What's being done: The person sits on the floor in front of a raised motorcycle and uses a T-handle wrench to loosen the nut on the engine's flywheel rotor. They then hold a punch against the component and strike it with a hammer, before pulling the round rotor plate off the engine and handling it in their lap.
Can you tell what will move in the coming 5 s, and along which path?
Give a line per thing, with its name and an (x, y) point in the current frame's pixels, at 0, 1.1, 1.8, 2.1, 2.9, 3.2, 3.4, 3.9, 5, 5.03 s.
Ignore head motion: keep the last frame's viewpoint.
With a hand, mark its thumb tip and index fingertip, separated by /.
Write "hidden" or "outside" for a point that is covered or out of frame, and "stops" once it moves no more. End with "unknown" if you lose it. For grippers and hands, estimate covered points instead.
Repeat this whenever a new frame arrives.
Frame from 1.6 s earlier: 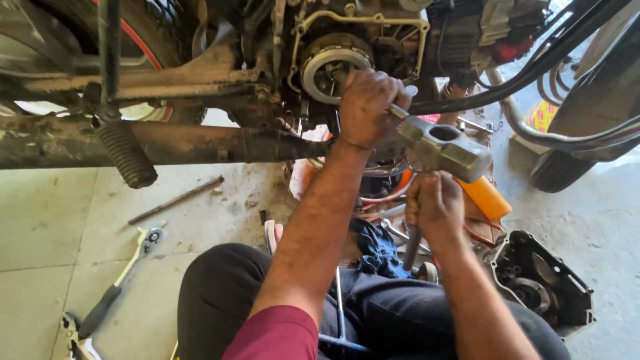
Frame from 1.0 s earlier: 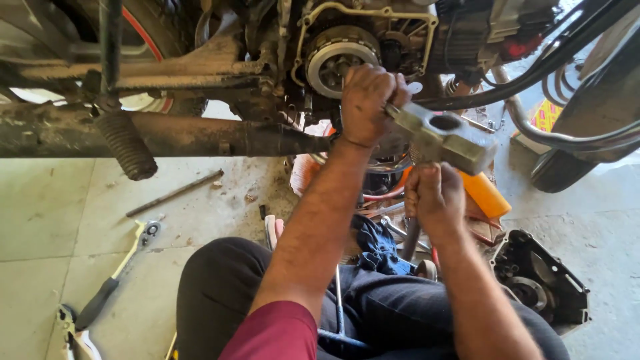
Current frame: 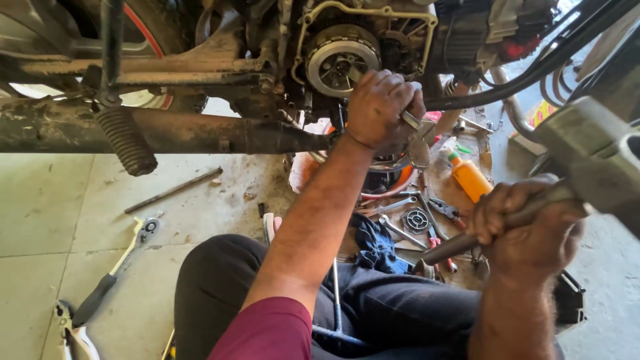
steel sledge hammer: (575, 180) (530, 191) (450, 153) (575, 179) (591, 209) (585, 208) (581, 202) (561, 224) (577, 206) (573, 221)
metal punch: (394, 106) (399, 100) (396, 103) (381, 93) (391, 98) (392, 98) stops
left hand: (416, 90)/(409, 93) (413, 82)/(401, 92) (416, 80)/(406, 83) (401, 79)/(394, 84) (409, 69)/(396, 90) (407, 68)/(395, 88) (406, 66)/(394, 88) (408, 65)/(394, 88) (413, 80)/(403, 87) (414, 80)/(404, 87)
right hand: (586, 212)/(512, 211) (488, 188)/(471, 191) (447, 164)/(424, 186) (562, 194)/(501, 201) (629, 240)/(534, 231) (611, 247)/(521, 226) (609, 240)/(525, 224) (488, 190)/(460, 204) (614, 219)/(535, 207) (624, 231)/(543, 217)

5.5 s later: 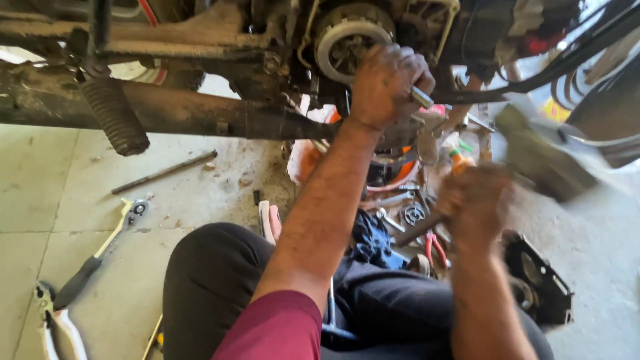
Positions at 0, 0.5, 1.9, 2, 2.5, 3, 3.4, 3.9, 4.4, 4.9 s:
steel sledge hammer: (525, 170) (470, 159) (545, 173) (544, 174) (556, 252) (484, 162) (563, 174) (586, 245) (552, 182) (448, 161)
metal punch: (408, 89) (408, 91) (401, 91) (401, 89) (402, 86) (393, 91) (408, 96) (407, 92) (403, 93) (400, 88)
left hand: (431, 73)/(418, 75) (427, 72)/(418, 74) (422, 67)/(411, 73) (420, 62)/(407, 77) (422, 55)/(406, 75) (413, 65)/(400, 79) (424, 84)/(419, 84) (425, 78)/(418, 83) (421, 77)/(414, 77) (420, 72)/(410, 78)
right hand: (476, 177)/(453, 193) (465, 162)/(439, 178) (540, 194)/(491, 193) (540, 199)/(489, 195) (621, 254)/(553, 244) (471, 167)/(445, 183) (572, 199)/(511, 202) (634, 250)/(544, 229) (547, 186)/(487, 197) (445, 166)/(422, 183)

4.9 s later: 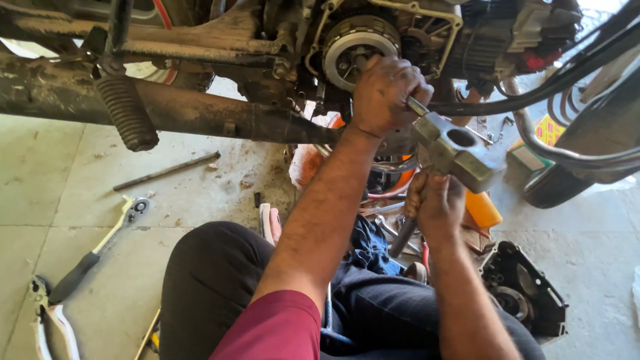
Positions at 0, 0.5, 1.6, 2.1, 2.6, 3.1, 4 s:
steel sledge hammer: (447, 168) (444, 161) (540, 178) (550, 193) (503, 188) (508, 191) (499, 182)
left hand: (423, 81)/(413, 86) (419, 80)/(403, 89) (415, 95)/(412, 94) (415, 96)/(415, 93) (418, 93)/(414, 89) (421, 88)/(417, 83) (423, 81)/(410, 85)
right hand: (443, 172)/(421, 189) (437, 167)/(415, 190) (544, 197)/(486, 198) (548, 209)/(484, 201) (482, 176)/(447, 193) (489, 190)/(449, 192) (476, 177)/(445, 190)

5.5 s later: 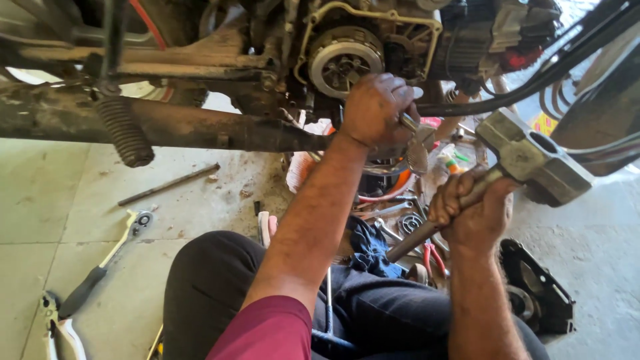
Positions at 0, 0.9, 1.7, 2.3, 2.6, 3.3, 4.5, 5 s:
steel sledge hammer: (512, 168) (471, 176) (435, 170) (435, 164) (439, 169) (494, 172) (446, 171) (467, 169)
metal punch: (396, 112) (396, 107) (390, 103) (386, 102) (386, 102) (397, 108) (390, 101) (396, 109)
left hand: (414, 124)/(410, 114) (407, 98)/(403, 98) (409, 96)/(403, 93) (406, 92)/(400, 88) (401, 89)/(397, 87) (409, 111)/(410, 99) (403, 91)/(399, 90) (412, 110)/(408, 107)
right hand: (522, 184)/(467, 191) (471, 200)/(435, 193) (437, 179)/(411, 189) (434, 170)/(410, 188) (449, 184)/(420, 189) (502, 189)/(448, 193) (444, 180)/(413, 189) (477, 183)/(433, 186)

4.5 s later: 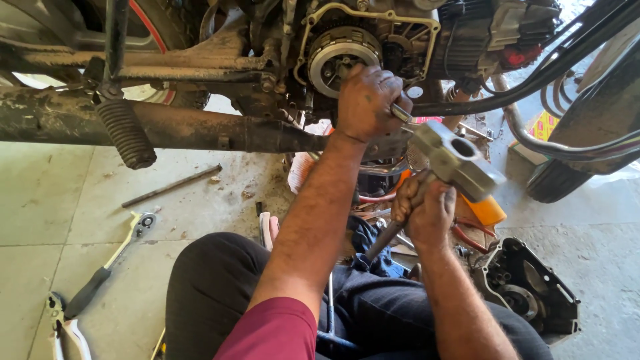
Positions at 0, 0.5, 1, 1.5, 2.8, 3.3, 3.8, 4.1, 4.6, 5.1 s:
steel sledge hammer: (444, 173) (465, 171) (468, 169) (423, 243) (442, 207) (452, 207) stops
metal punch: (388, 104) (394, 112) (391, 110) (286, 192) hidden hidden hidden hidden hidden hidden
left hand: (400, 94)/(396, 93) (410, 112)/(406, 109) (406, 102)/(398, 100) (299, 198)/(290, 195) (312, 209)/(313, 205) (348, 84)/(358, 70) (346, 83)/(344, 78) (345, 81)/(341, 79) (336, 85)/(343, 58) (334, 85)/(344, 60)
right hand: (441, 181)/(412, 191) (474, 184)/(431, 188) (477, 182)/(432, 189) (418, 251)/(423, 238) (442, 208)/(458, 205) (403, 137)/(418, 130) (364, 81)/(390, 34) (362, 75)/(393, 36) (356, 85)/(400, 36) (354, 81)/(401, 36)

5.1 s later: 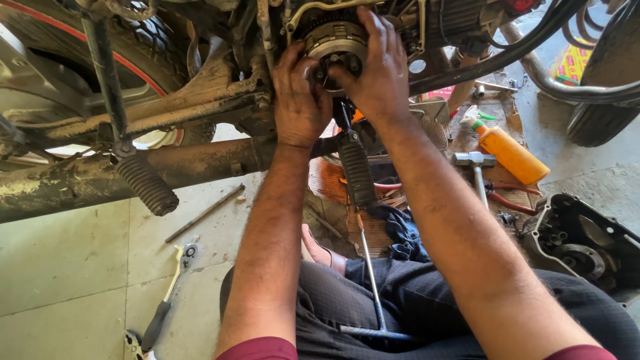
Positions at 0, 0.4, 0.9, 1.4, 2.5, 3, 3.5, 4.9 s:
left hand: (313, 83)/(311, 57) (318, 89)/(328, 63) (324, 77)/(324, 64) (322, 77)/(325, 63) (328, 78)/(324, 70) (331, 76)/(325, 64) (334, 77)/(322, 68) (332, 98)/(328, 78)
right hand: (333, 71)/(363, 10) (339, 75)/(363, 11) (333, 69)/(366, 13) (345, 73)/(372, 15) (341, 78)/(350, 63) (343, 73)/(349, 66) (345, 69)/(348, 63) (357, 104)/(349, 79)

